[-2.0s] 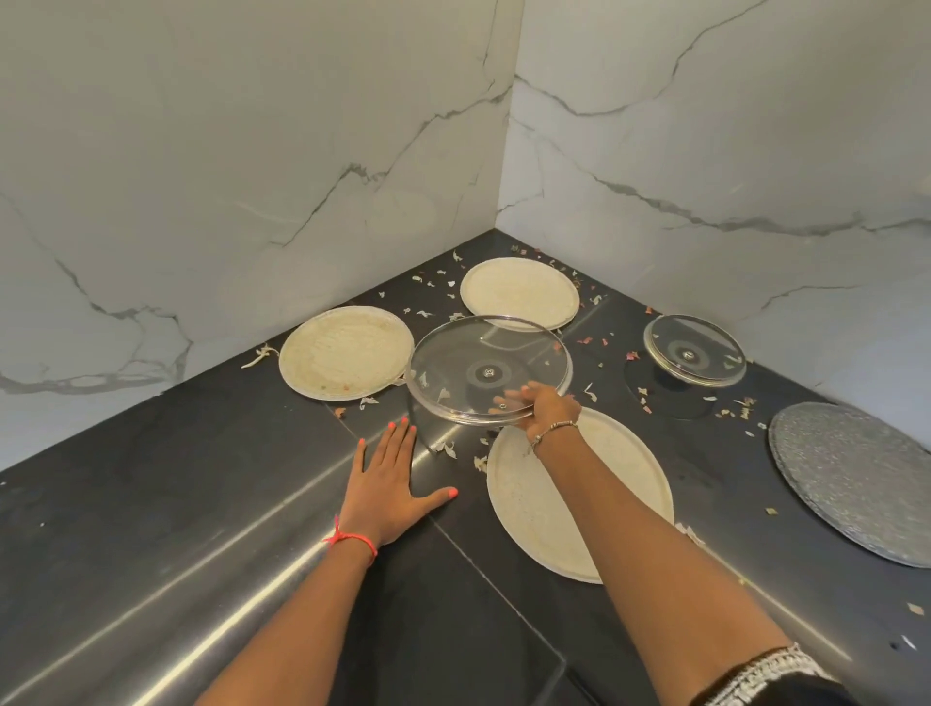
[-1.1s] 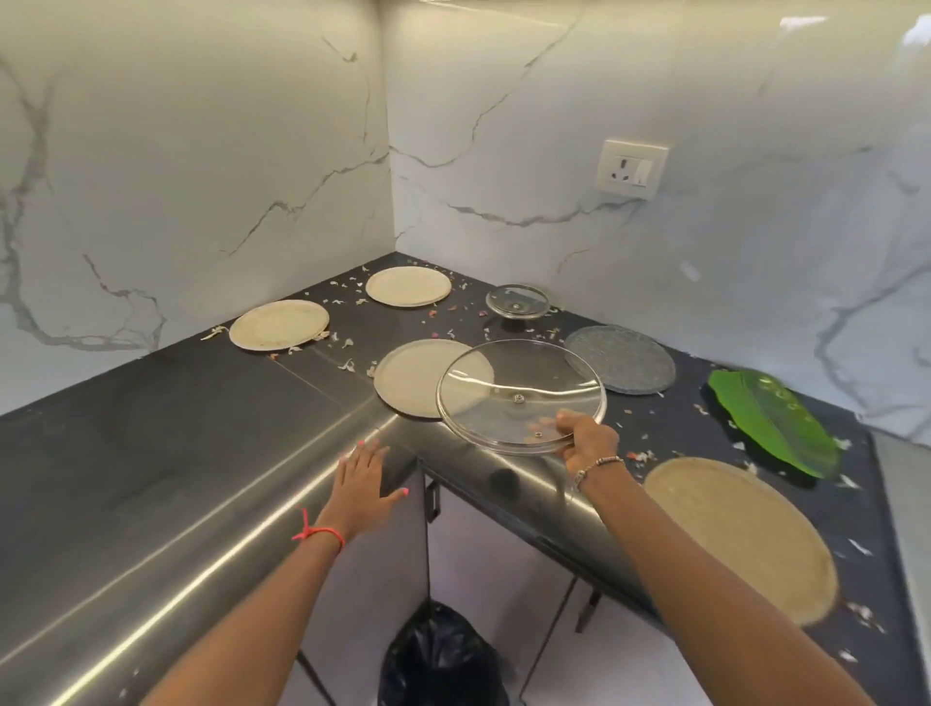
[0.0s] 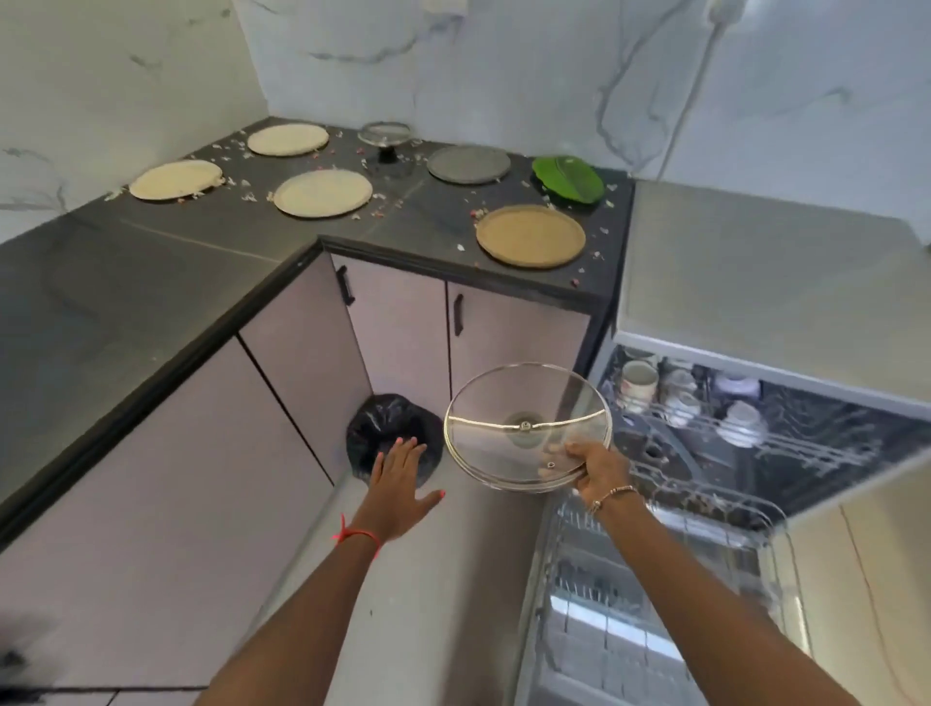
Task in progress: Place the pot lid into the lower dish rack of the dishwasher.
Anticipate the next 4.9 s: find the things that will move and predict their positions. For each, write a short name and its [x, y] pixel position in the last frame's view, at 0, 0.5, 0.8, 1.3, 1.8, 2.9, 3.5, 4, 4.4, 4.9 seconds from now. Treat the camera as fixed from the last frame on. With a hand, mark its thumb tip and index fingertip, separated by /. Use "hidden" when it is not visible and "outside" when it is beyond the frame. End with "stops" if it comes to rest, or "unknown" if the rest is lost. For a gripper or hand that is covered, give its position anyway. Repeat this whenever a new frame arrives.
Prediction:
large glass pot lid: [527, 426] [686, 573] [771, 634] [739, 640] [736, 647] [710, 649] [717, 629] [717, 629] hidden hidden
left hand: [447, 488]/[422, 439] [630, 623]/[590, 550] [694, 690]/[671, 627] [662, 699]/[671, 669] [643, 698]/[668, 682] [670, 699]/[663, 663] [692, 673]/[646, 611] [529, 563]/[500, 515] [400, 442]/[389, 409] [379, 291]/[366, 265]
right hand: [561, 451]/[560, 440] [755, 619]/[758, 604] [842, 663]/[836, 651] [785, 640]/[788, 634] [769, 632]/[776, 633] [736, 635]/[757, 621] [716, 632]/[711, 609] [561, 551]/[564, 515] [461, 448]/[467, 418] [419, 274]/[420, 262]

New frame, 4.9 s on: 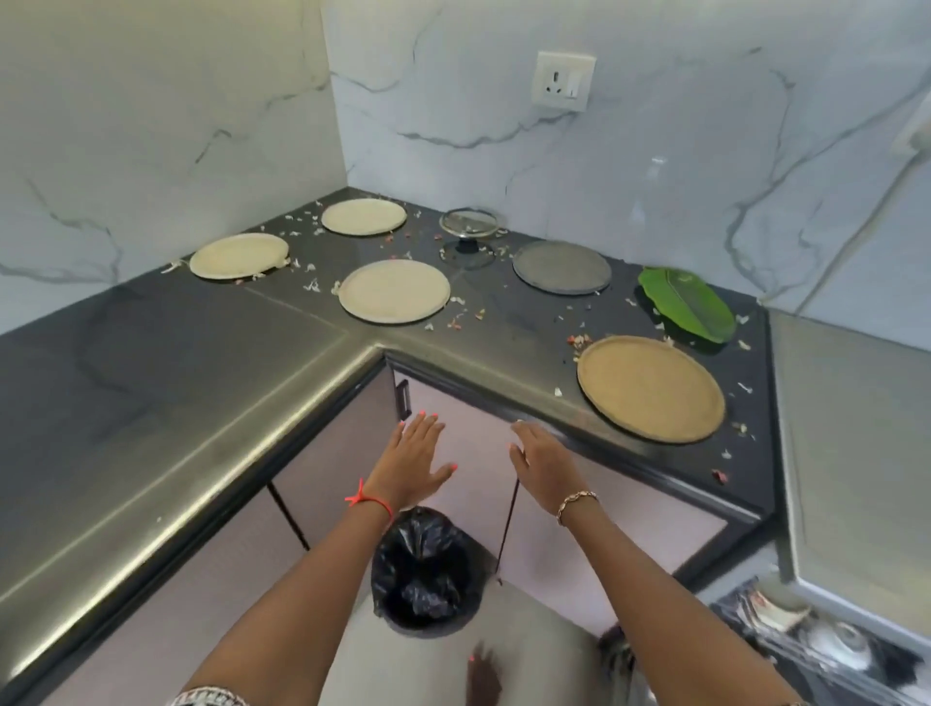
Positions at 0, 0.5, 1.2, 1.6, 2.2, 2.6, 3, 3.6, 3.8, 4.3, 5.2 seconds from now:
small glass pot lid: [468, 223] [468, 223] [468, 223] [468, 223] [473, 231] [499, 234] [519, 245] [567, 392] [596, 474] outside outside
left hand: [455, 456]/[441, 413] [442, 331]/[430, 304] [424, 262]/[417, 242] [431, 244]/[419, 241] [433, 239]/[421, 238] [445, 237]/[427, 231] [455, 269]/[437, 248] [488, 424]/[475, 363] [520, 499]/[497, 423] outside outside
right hand: [512, 442]/[511, 420] [492, 306]/[491, 292] [482, 233]/[489, 242] [478, 221]/[481, 236] [479, 237]/[480, 240] [508, 239]/[507, 244] [532, 253]/[533, 253] [588, 410]/[587, 404] [626, 499]/[621, 487] outside outside

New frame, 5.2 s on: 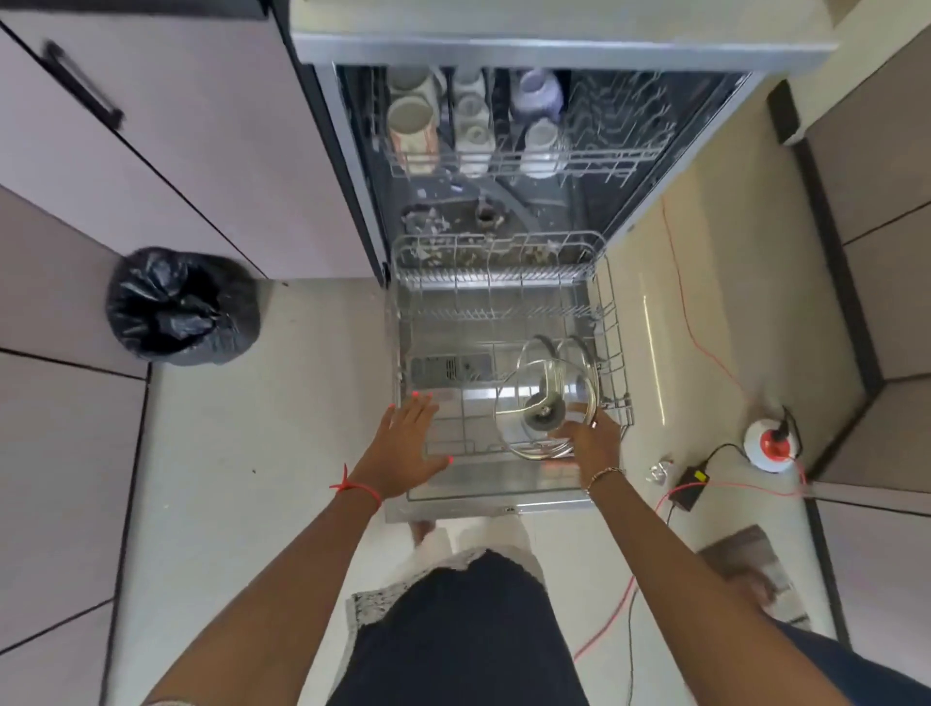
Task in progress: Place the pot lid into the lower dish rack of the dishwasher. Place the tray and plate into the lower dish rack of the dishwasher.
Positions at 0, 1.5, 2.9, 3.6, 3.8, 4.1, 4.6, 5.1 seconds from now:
small glass pot lid: [545, 409] [497, 389] hidden hidden hidden hidden hidden hidden
left hand: [451, 455]/[436, 396] [440, 477]/[450, 442] [76, 322]/[53, 283] outside outside outside outside outside
right hand: [559, 434]/[562, 409] [498, 385]/[510, 378] [187, 256]/[209, 242] outside outside outside outside outside

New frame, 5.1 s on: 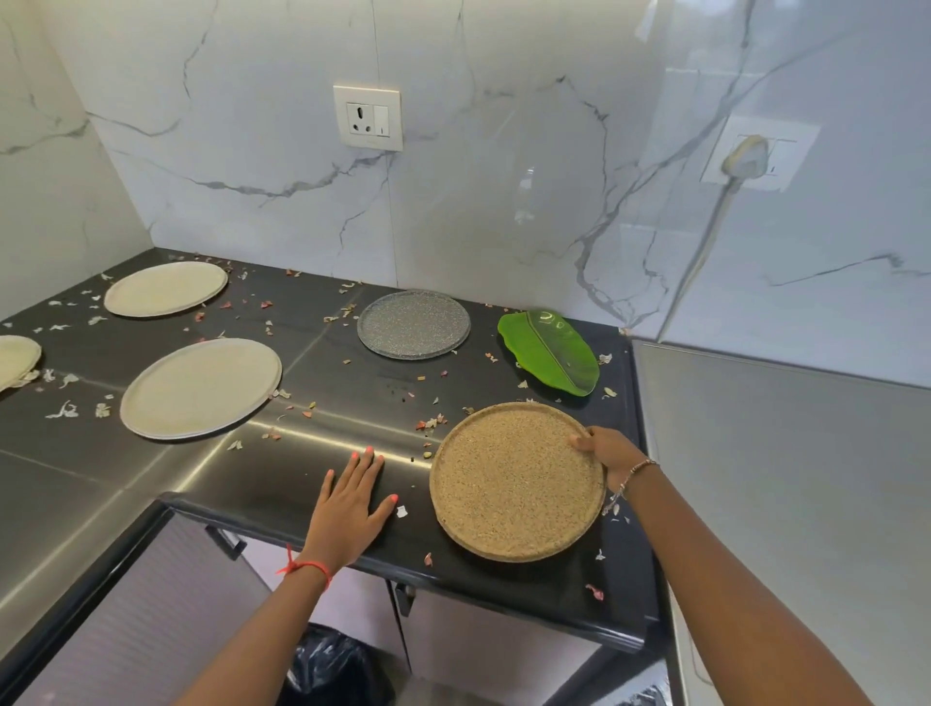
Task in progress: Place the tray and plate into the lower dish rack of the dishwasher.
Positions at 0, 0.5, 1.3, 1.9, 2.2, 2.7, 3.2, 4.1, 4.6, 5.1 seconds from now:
round tan speckled tray: [516, 482] [519, 523] outside outside outside outside outside outside outside outside
left hand: [397, 492]/[377, 447] [390, 580]/[363, 525] outside outside outside outside outside outside outside outside
right hand: [568, 444]/[565, 448] [568, 516]/[565, 511] outside outside outside outside outside outside outside outside

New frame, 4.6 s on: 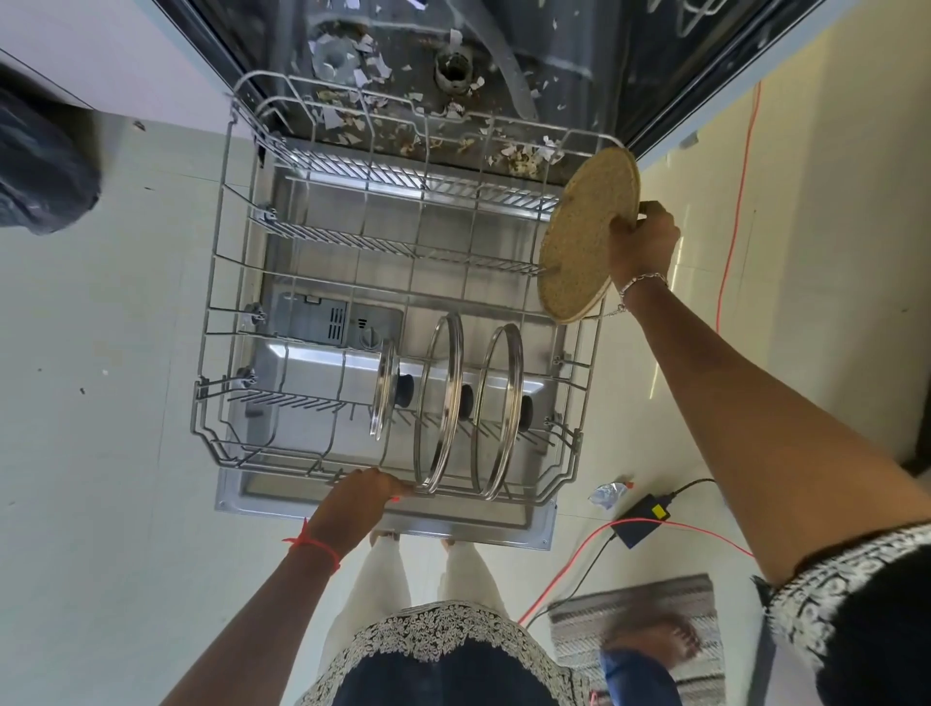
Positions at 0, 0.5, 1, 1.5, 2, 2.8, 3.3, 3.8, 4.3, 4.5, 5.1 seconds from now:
left hand: [384, 490]/[414, 472] [394, 489]/[419, 468] [388, 478]/[399, 427] [86, 636]/[10, 483] outside unknown
right hand: [626, 216]/[635, 207] [620, 251]/[662, 216] [524, 356]/[535, 300] [150, 458]/[183, 336] outside unknown

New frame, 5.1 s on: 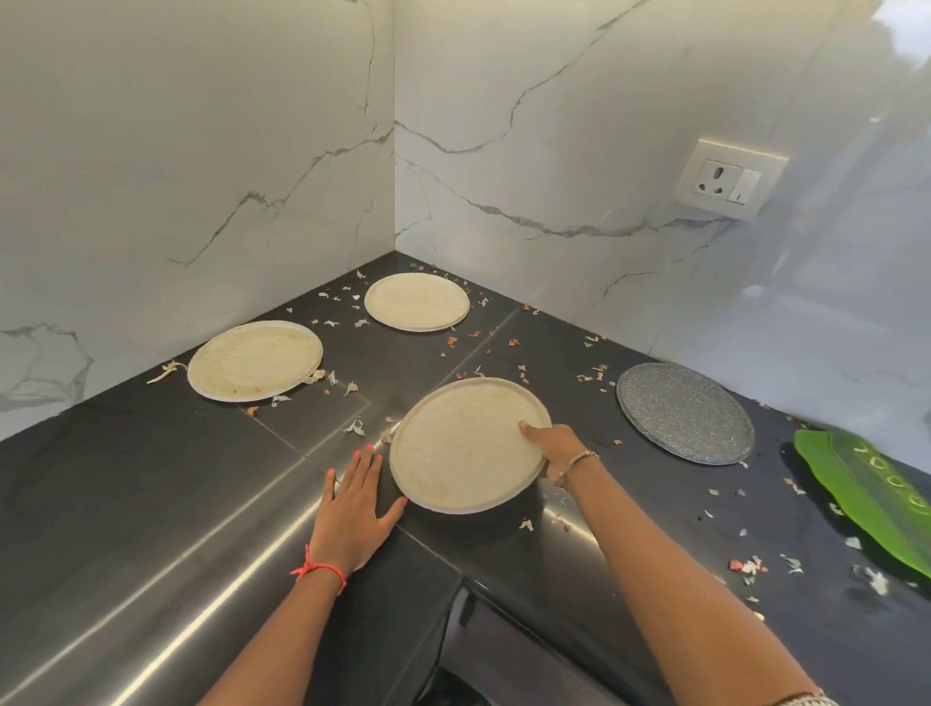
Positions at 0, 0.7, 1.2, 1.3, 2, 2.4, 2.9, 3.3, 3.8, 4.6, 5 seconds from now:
large cream plate: [470, 444] [639, 583] outside outside hidden hidden hidden hidden outside outside outside
left hand: [406, 496]/[377, 447] [463, 638]/[440, 564] outside outside unknown
right hand: [515, 425]/[527, 436] [670, 590]/[675, 563] outside outside unknown

